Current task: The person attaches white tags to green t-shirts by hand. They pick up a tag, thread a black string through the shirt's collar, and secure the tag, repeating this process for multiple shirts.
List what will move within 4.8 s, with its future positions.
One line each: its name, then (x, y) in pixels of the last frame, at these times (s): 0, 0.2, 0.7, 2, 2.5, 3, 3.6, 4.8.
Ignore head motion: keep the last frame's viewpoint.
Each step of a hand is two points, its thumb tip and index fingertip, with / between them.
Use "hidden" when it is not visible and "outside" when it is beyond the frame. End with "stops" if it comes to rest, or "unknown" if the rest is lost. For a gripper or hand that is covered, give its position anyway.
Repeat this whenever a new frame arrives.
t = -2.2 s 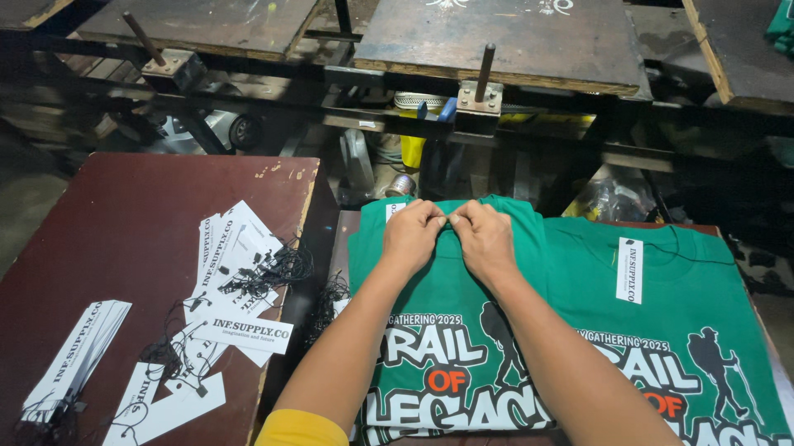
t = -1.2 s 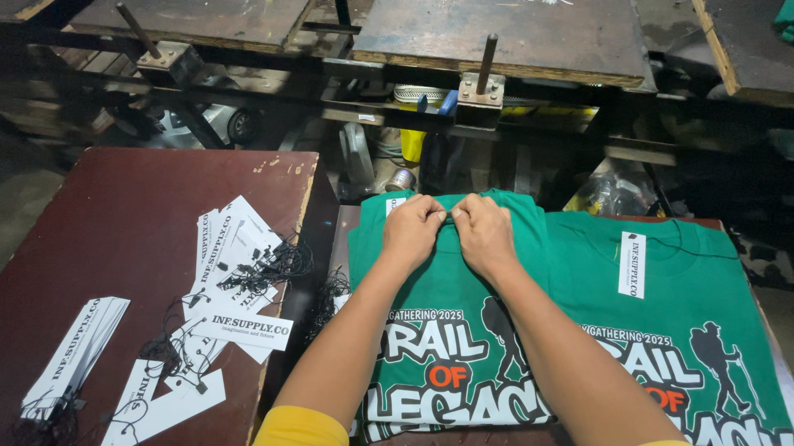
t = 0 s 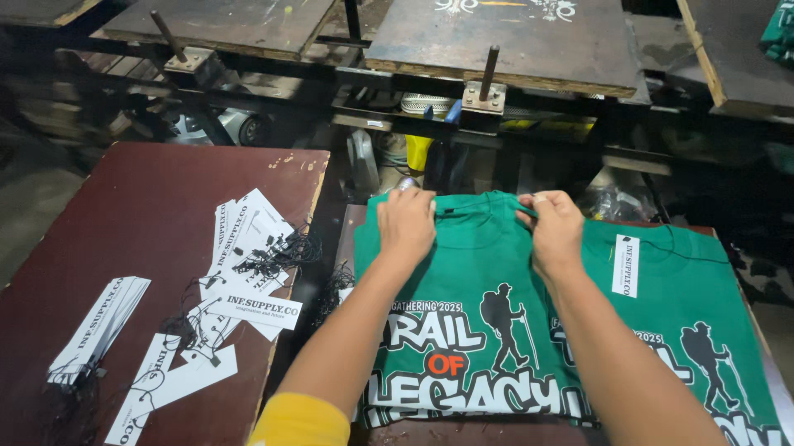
green printed t-shirt: (462, 307) (462, 306) (461, 307) (459, 327) (458, 336) (465, 327) (474, 325) (687, 333)
white hang tag with black string: (390, 205) (387, 206) (388, 226) (419, 228) (417, 234) (418, 228) (422, 228) (610, 241)
left hand: (433, 203)/(435, 199) (446, 213)/(443, 207) (449, 202)/(444, 198) (520, 374)/(520, 370) (507, 375)/(524, 349) (467, 404)/(488, 362) (458, 406)/(480, 368) (691, 410)/(698, 383)
right hand: (535, 199)/(531, 197) (550, 209)/(546, 207) (574, 225)/(569, 224) (571, 255)/(561, 250) (568, 238)/(553, 214) (521, 249)/(545, 211) (517, 249)/(540, 210) (715, 278)/(732, 245)

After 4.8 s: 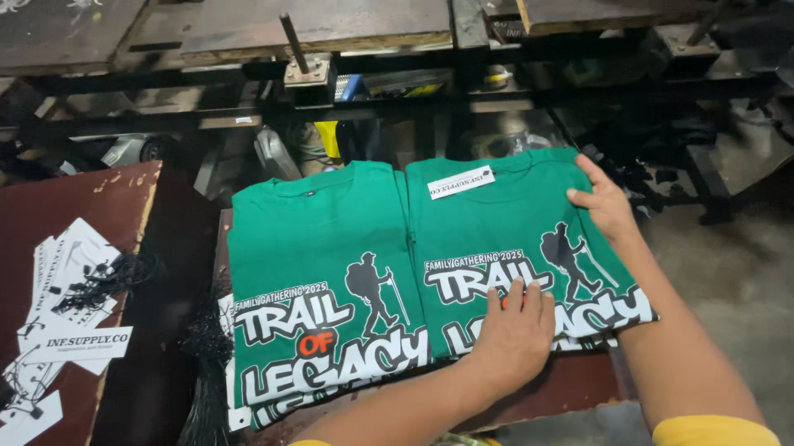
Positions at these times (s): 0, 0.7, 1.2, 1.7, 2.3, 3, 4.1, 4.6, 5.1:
green printed t-shirt: (521, 251) (508, 255) (461, 255) (211, 318) stops
white hang tag with black string: (460, 182) (470, 180) (444, 178) (398, 209) stops
white hang tag with black string: (81, 344) (81, 344) (81, 344) (81, 344) (81, 344) (81, 344) (50, 358) (19, 337) outside
left hand: (539, 321)/(542, 295) (492, 238)/(460, 202) (431, 230)/(407, 192) (117, 274)/(102, 269) (59, 284)/(45, 288) (34, 297)/(26, 293) outside/(3, 307) outside outside
right hand: (569, 194)/(579, 158) (528, 193)/(537, 160) (490, 173)/(501, 134) (210, 234)/(185, 205) (66, 275)/(48, 259) (73, 280)/(78, 274) (58, 347)/(70, 321) (58, 328)/(65, 315) (17, 388)/(0, 372)

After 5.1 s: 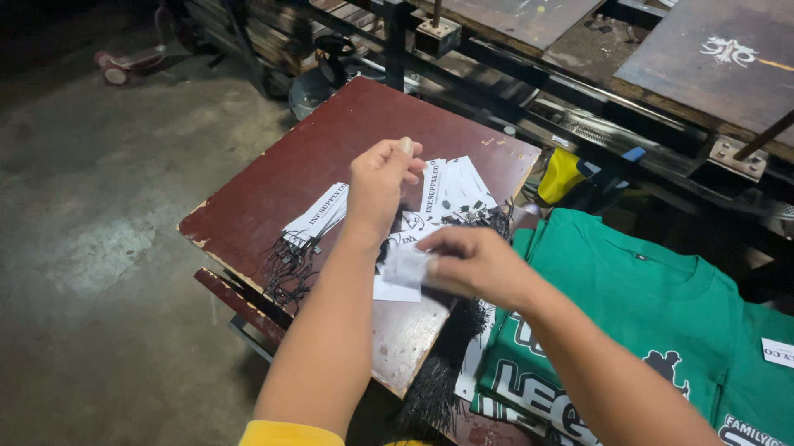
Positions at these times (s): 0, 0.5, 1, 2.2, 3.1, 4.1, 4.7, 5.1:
white hang tag with black string: (408, 266) (419, 289) stops
white hang tag with black string: hidden (433, 184) (451, 156) (600, 97) (766, 102) (655, 290) (612, 299) (619, 298)
loose bunch of white tags: hidden hidden (450, 240) (463, 249) (434, 257) (416, 250) stops
left hand: (408, 144)/(421, 151) (432, 209)/(418, 199) (442, 177)/(432, 182) (454, 206)/(450, 193) (425, 235)/(427, 211) (600, 255)/(603, 254) (643, 256)/(642, 259) (635, 256)/(640, 258)
right hand: (431, 270)/(416, 248) (467, 203)/(460, 194) (469, 200)/(465, 191) (566, 131)/(576, 128) (710, 137)/(726, 139) (643, 305)/(649, 297) (665, 262)/(652, 245) (658, 272)/(657, 262)

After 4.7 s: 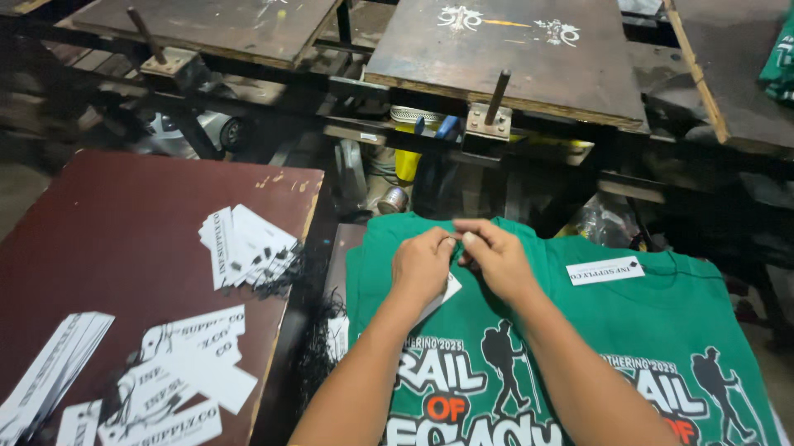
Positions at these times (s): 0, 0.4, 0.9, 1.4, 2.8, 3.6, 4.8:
right hand: (469, 239)/(455, 225) (468, 250)/(463, 242) (467, 255)/(472, 242) (460, 247)/(456, 238) (464, 249)/(464, 239) (462, 242)/(466, 243) (461, 242)/(464, 244)

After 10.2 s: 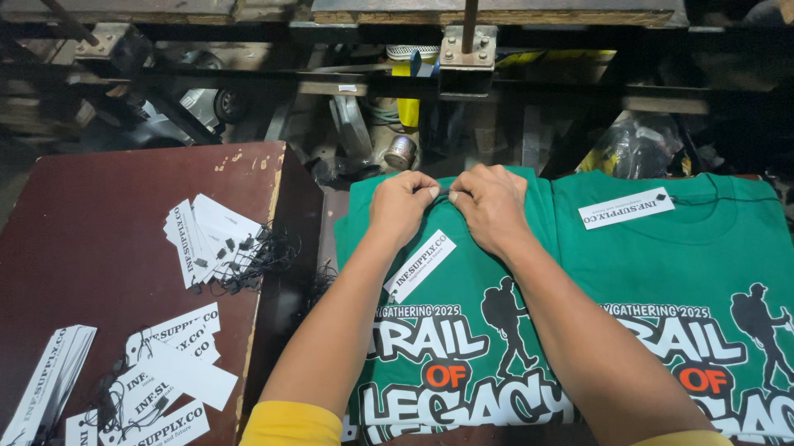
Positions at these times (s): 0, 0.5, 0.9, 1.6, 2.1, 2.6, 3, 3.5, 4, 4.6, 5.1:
left hand: (433, 191)/(437, 190) (435, 193)/(436, 190) (437, 196)/(438, 196) (432, 199)/(432, 196) (431, 189)/(430, 194) (437, 195)/(436, 198) (427, 191)/(429, 196) (426, 195)/(426, 197) (421, 192)/(421, 194) (426, 205)/(423, 200) (427, 194)/(427, 193)
right hand: (450, 195)/(456, 198) (451, 194)/(457, 198) (449, 194)/(457, 200) (449, 195)/(458, 200) (450, 194)/(457, 199) (450, 195)/(457, 202) (450, 195)/(457, 200) (450, 195)/(456, 200) (451, 195)/(457, 201) (449, 196)/(456, 200) (451, 191)/(448, 180)

